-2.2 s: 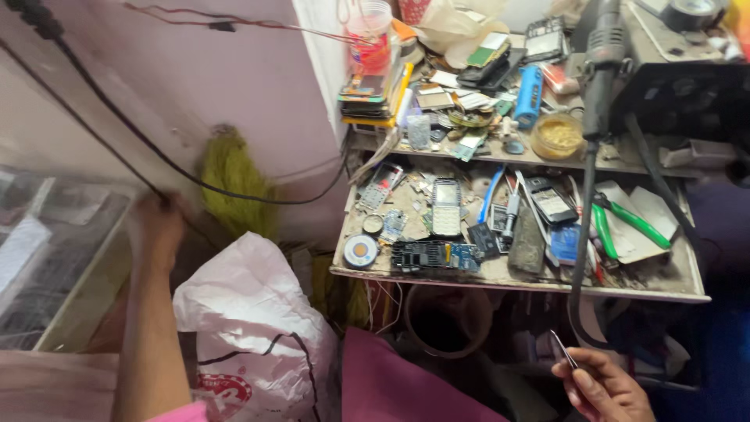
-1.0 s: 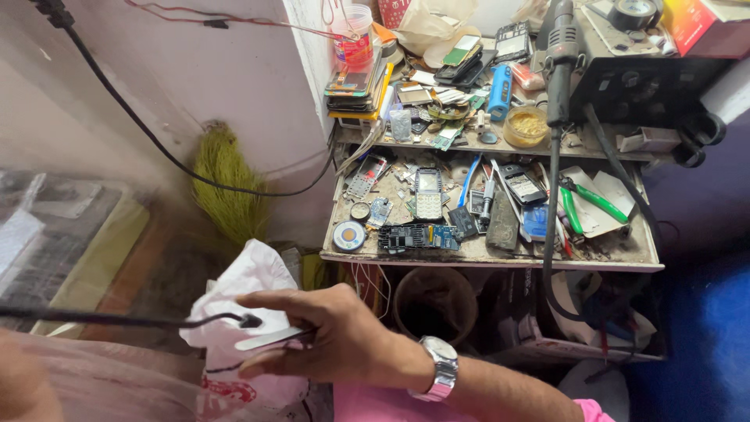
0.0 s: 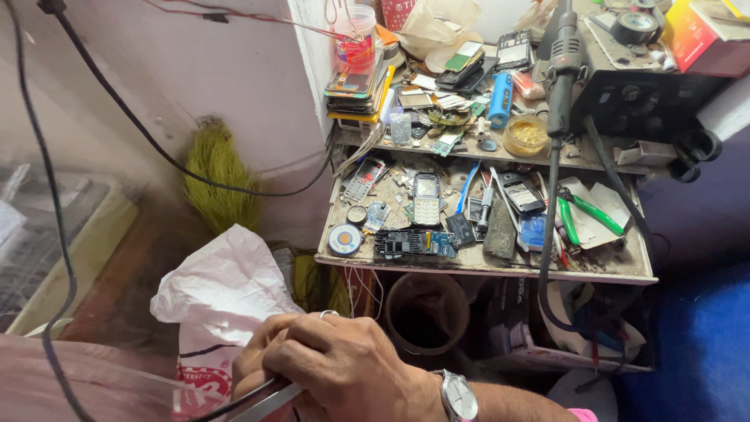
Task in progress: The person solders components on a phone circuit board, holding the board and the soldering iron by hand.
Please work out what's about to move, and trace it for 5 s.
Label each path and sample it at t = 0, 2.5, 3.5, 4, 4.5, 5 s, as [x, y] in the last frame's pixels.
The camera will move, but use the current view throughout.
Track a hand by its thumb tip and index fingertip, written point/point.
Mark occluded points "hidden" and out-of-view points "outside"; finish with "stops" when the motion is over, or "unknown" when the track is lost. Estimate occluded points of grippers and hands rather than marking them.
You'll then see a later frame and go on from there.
metal tweezers: [267, 404] hidden [608, 296] [594, 337] [569, 278] [501, 324]
black power cord with plug: [240, 401] hidden outside outside hidden hidden
left hand: [296, 357]/[301, 324] outside [208, 6]/outside [212, 87]/[183, 60] [256, 256]/[210, 242] [400, 400]/[368, 362]
right hand: [281, 394]/[280, 367] [528, 319]/[526, 301] [614, 325]/[615, 306] [600, 364]/[602, 346] [572, 278]/[567, 259] [512, 344]/[507, 315]

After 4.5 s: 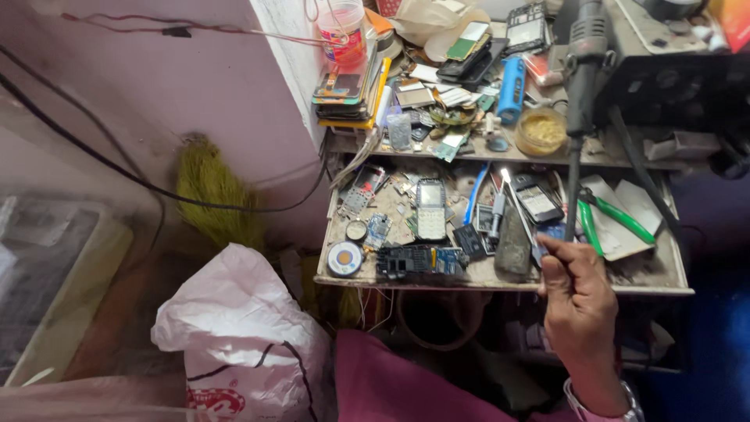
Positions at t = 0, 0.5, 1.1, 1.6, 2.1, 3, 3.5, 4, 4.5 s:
metal tweezers: [543, 260] [485, 309] [463, 337] [440, 343] [335, 359] [317, 228] [319, 229] [310, 232] [383, 254]
blue-handled soldering iron: hidden [339, 367] [450, 353] [472, 351] [549, 325] [499, 281] [498, 277] [498, 277] [501, 290]
left hand: [245, 247]/[202, 234] [383, 378]/[352, 343] [466, 366]/[466, 348] [460, 351]/[466, 332] [313, 374]/[297, 343] [328, 226]/[321, 225] [327, 229]/[322, 228] [322, 229]/[317, 229] [391, 258]/[386, 250]
right hand: [545, 259]/[541, 242] [495, 327]/[490, 300] [483, 345]/[481, 331] [460, 360]/[460, 328] [549, 361]/[567, 337] [507, 289]/[499, 265] [507, 286]/[502, 267] [506, 286]/[502, 266] [503, 289]/[495, 275]

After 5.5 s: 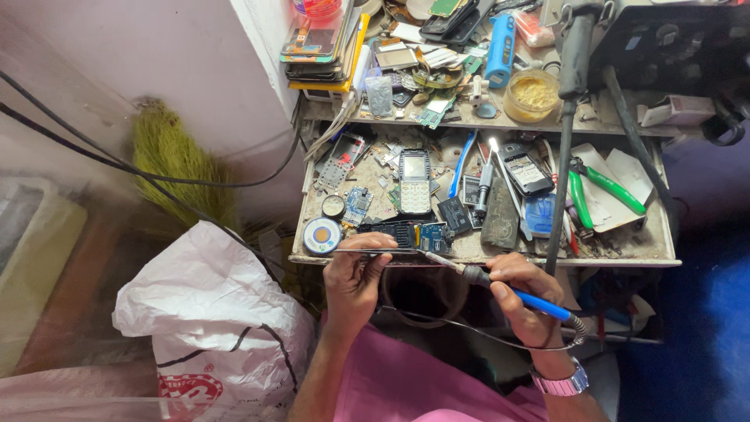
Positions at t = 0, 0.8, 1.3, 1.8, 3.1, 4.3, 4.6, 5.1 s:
metal tweezers: [375, 250] [378, 256] [400, 285] [423, 295] [424, 303] [388, 280] stops
left hand: [389, 254]/[378, 244] [392, 259]/[381, 249] [411, 275]/[403, 274] [426, 289]/[423, 287] [427, 297]/[425, 296] [400, 276]/[391, 272] stops

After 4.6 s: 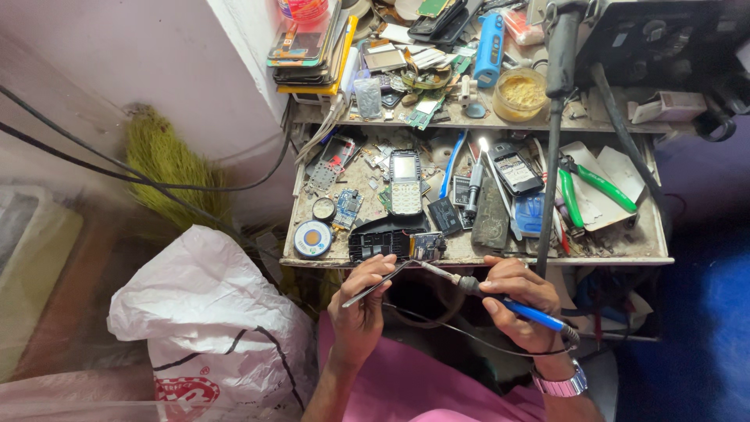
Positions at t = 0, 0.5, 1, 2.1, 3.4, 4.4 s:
metal tweezers: [376, 284] [378, 283] [376, 280] [376, 278] [374, 276] [364, 252]
blue-handled soldering iron: [491, 295] [489, 295] [490, 294] [486, 295] [492, 294] [468, 279]
black and blue phone circuit board: [396, 246] [397, 246] [397, 246] [397, 246] [396, 245] [395, 226]
left hand: [388, 279]/[379, 275] [389, 278]/[380, 275] [387, 274]/[380, 271] [387, 274]/[380, 270] [385, 274]/[376, 268] [378, 249]/[369, 244]
right hand: [484, 300]/[484, 287] [481, 300]/[480, 289] [481, 299]/[482, 289] [477, 303]/[475, 293] [482, 300]/[483, 291] [463, 286]/[464, 266]

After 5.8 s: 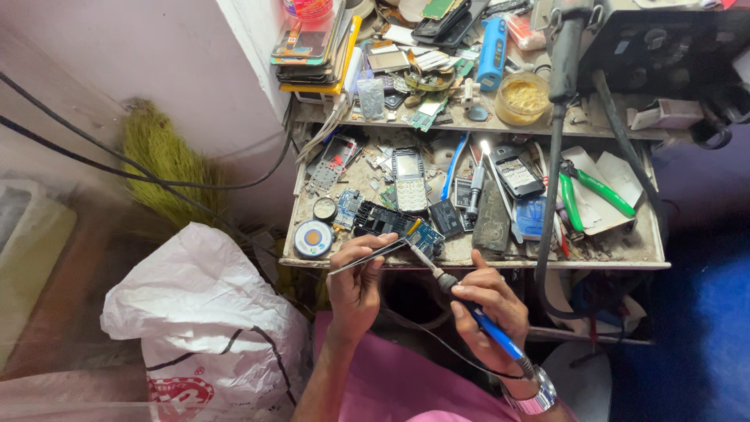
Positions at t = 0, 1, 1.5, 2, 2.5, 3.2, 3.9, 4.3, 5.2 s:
metal tweezers: [367, 258] [365, 258] [368, 258] [367, 258] [368, 258] [374, 275] [380, 273] stops
left hand: [381, 258]/[369, 251] [380, 258]/[368, 251] [382, 258]/[371, 251] [381, 258]/[371, 250] [382, 258]/[372, 251] [386, 268]/[375, 265] [391, 266]/[381, 263] stops

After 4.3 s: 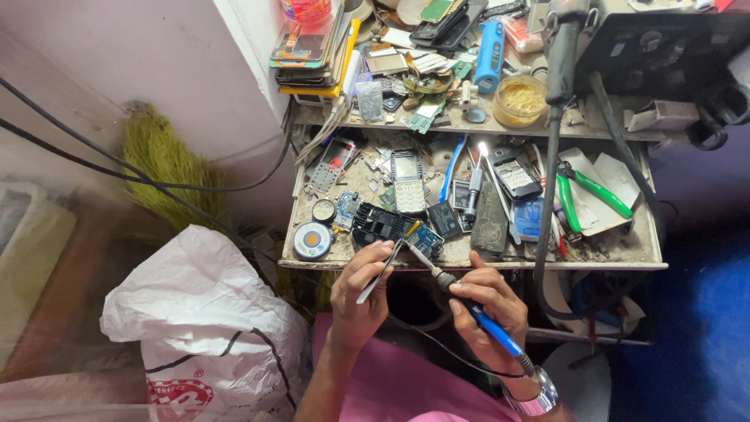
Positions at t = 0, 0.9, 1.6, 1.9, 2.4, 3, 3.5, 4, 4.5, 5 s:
metal tweezers: [380, 274] [379, 272] [357, 257] [367, 261] [359, 256] [356, 264] [345, 266] [371, 275] [367, 271] [364, 265]
left hand: [391, 265]/[380, 264] [391, 262]/[381, 262] [371, 257]/[361, 250] [379, 258]/[367, 252] [371, 255]/[362, 249] [370, 263]/[358, 256] [361, 267]/[347, 260] [382, 270]/[371, 268] [380, 267]/[367, 265] [374, 261]/[365, 257]

